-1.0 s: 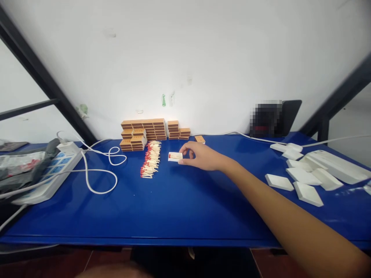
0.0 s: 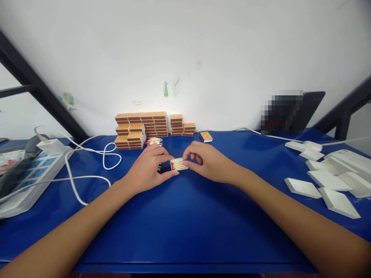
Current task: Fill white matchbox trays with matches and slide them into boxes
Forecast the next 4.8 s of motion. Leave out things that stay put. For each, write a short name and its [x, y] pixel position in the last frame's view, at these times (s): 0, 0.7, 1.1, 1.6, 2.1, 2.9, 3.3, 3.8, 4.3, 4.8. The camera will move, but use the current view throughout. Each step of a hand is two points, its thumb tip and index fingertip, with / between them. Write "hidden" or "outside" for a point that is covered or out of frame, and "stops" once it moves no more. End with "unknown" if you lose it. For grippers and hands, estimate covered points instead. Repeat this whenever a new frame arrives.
white matchbox tray with matches: [179, 164] [180, 169] [174, 159] [161, 149] [165, 151] [165, 148] [165, 146] [164, 147] [165, 149] [172, 157]
red-tipped match: hidden hidden hidden [146, 182] [168, 158] hidden hidden hidden hidden hidden
red-tipped match: hidden hidden hidden hidden hidden [146, 181] [144, 186] [149, 186] [163, 161] [173, 156]
left hand: [179, 173]/[177, 162] [180, 176]/[180, 168] [174, 167]/[170, 160] [161, 154]/[156, 150] [165, 157]/[161, 150] [164, 153]/[161, 144] [163, 153]/[160, 145] [164, 153]/[161, 145] [164, 155]/[161, 147] [172, 165]/[169, 154]
right hand: [185, 163]/[185, 163] [184, 169]/[184, 172] [184, 163]/[182, 165] [152, 183]/[155, 184] [176, 157]/[177, 159] [157, 179]/[158, 180] [152, 181]/[154, 185] [155, 182]/[155, 184] [171, 160]/[171, 162] [178, 152]/[178, 153]

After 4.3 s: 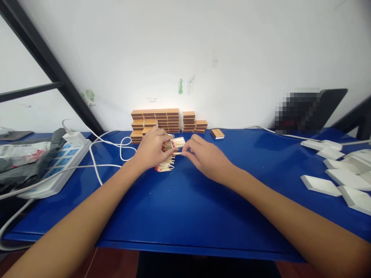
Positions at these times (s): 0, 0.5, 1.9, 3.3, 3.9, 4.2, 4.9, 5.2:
white matchbox tray with matches: [178, 143] [186, 150] [184, 149] [177, 140] [177, 142] [179, 144] [185, 149] [177, 140]
red-tipped match: [177, 154] [186, 150] hidden hidden hidden hidden hidden hidden
pair of red-tipped matches: hidden hidden hidden [163, 173] [167, 177] [167, 180] [186, 148] hidden
left hand: [177, 149]/[174, 141] [186, 157]/[182, 148] [184, 156]/[181, 147] [176, 146]/[173, 140] [174, 147]/[173, 141] [177, 149]/[174, 141] [186, 157]/[183, 147] [177, 146]/[173, 138]
right hand: [185, 153]/[185, 155] [191, 146]/[191, 147] [192, 144]/[192, 147] [166, 171]/[166, 173] [176, 164]/[175, 165] [171, 175]/[171, 179] [189, 146]/[189, 148] [178, 158]/[179, 159]

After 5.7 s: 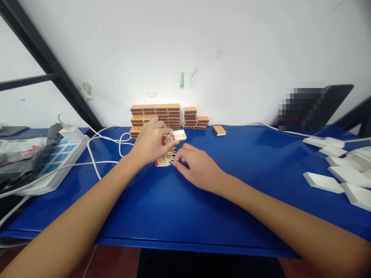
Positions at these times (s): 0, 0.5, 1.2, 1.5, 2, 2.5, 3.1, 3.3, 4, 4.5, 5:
white matchbox tray with matches: [179, 136] [178, 135] [178, 135] [178, 136] [178, 138] [186, 145] [180, 137] [180, 137] [179, 137] [179, 138] [186, 144]
red-tipped match: hidden [161, 174] [160, 173] [161, 173] [172, 157] hidden hidden hidden hidden hidden hidden
red-tipped match: hidden hidden hidden hidden hidden hidden hidden [159, 179] [155, 183] [159, 183] [186, 143]
left hand: [177, 141]/[173, 134] [177, 140]/[173, 135] [177, 141]/[174, 135] [178, 142]/[174, 135] [177, 144]/[175, 136] [187, 153]/[184, 142] [178, 143]/[175, 136] [178, 144]/[175, 135] [179, 144]/[175, 135] [178, 145]/[176, 136] [186, 151]/[184, 142]
right hand: [177, 162]/[177, 165] [167, 168]/[167, 171] [165, 172]/[160, 167] [165, 172]/[164, 171] [177, 156]/[178, 159] [190, 142]/[189, 144] [166, 170]/[166, 170] [167, 168]/[167, 171] [160, 177]/[162, 180] [161, 181]/[165, 182] [191, 140]/[190, 143]

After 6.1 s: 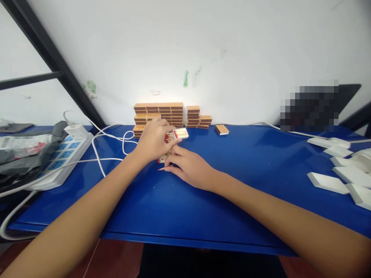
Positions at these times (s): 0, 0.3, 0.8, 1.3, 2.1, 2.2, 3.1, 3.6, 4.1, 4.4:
white matchbox tray with matches: [181, 134] [180, 136] [188, 143] [178, 132] [180, 136] [180, 138] [181, 138] [182, 137] [190, 142] [188, 140]
red-tipped match: [163, 169] [173, 165] [189, 143] hidden hidden hidden hidden hidden hidden hidden
pair of red-tipped matches: hidden hidden hidden hidden [168, 170] [168, 170] [172, 171] [184, 142] [191, 139] [188, 139]
left hand: [180, 139]/[176, 134] [179, 141]/[176, 134] [189, 150]/[187, 141] [176, 137]/[172, 131] [177, 141]/[176, 134] [178, 142]/[177, 135] [181, 144]/[177, 137] [182, 145]/[178, 139] [190, 150]/[187, 141] [187, 147]/[184, 139]
right hand: [166, 168]/[165, 168] [175, 161]/[178, 163] [191, 142]/[193, 143] [169, 165]/[166, 165] [179, 155]/[181, 157] [177, 160]/[177, 159] [173, 170]/[175, 169] [186, 147]/[188, 150] [194, 137]/[194, 139] [193, 138]/[195, 142]

